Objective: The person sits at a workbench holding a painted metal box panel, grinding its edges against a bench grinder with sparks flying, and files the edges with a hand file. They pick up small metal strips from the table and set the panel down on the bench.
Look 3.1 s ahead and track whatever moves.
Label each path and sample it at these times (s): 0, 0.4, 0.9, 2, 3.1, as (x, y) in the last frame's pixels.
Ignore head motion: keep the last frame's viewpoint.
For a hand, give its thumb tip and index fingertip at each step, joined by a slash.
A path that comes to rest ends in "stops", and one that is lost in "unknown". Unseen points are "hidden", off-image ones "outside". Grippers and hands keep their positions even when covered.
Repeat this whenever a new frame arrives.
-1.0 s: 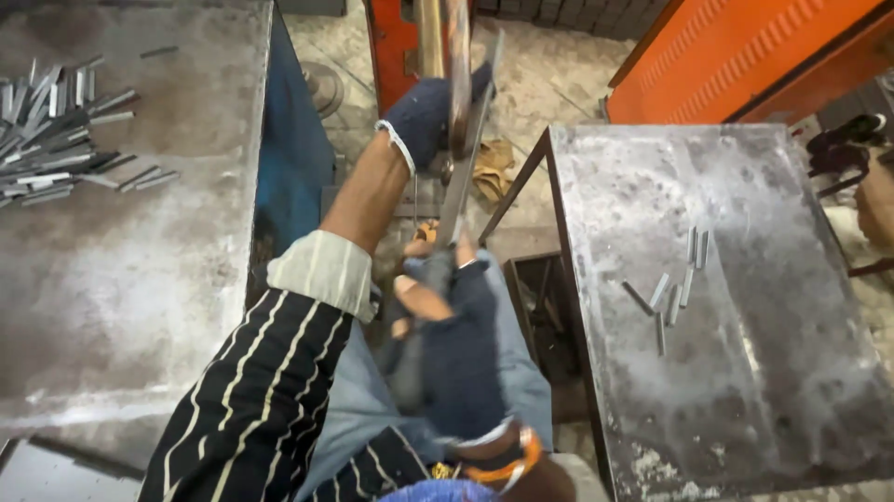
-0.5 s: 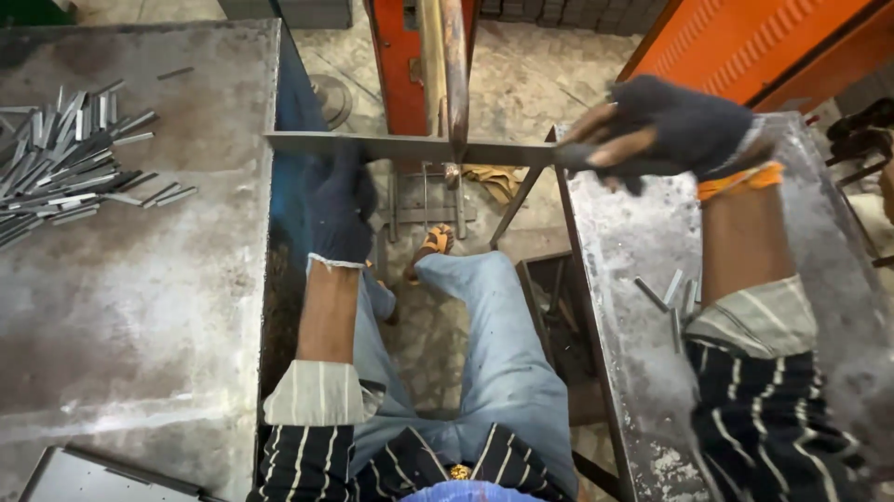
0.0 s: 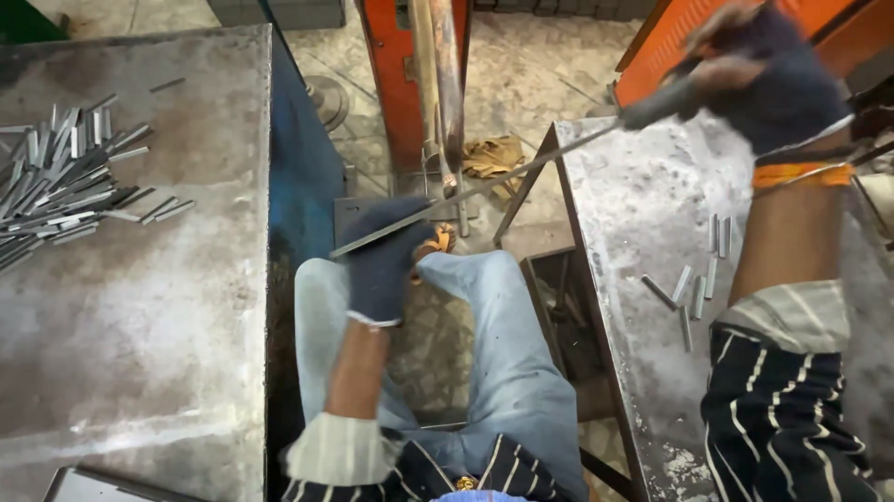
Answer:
long flat hand file with dark handle: (520, 169) (384, 198) (462, 174) (450, 244) (619, 188)
small shiny metal strip: hidden (314, 268) (411, 184) hidden (469, 309)
left hand: (437, 231)/(432, 210) (287, 215)/(292, 215) (364, 103)/(377, 98) (358, 308)/(361, 313) (465, 249)/(470, 254)
right hand: (682, 91)/(675, 68) (531, 154)/(555, 145) (611, 242)/(629, 246) (566, 86)/(563, 105) (615, 237)/(631, 230)

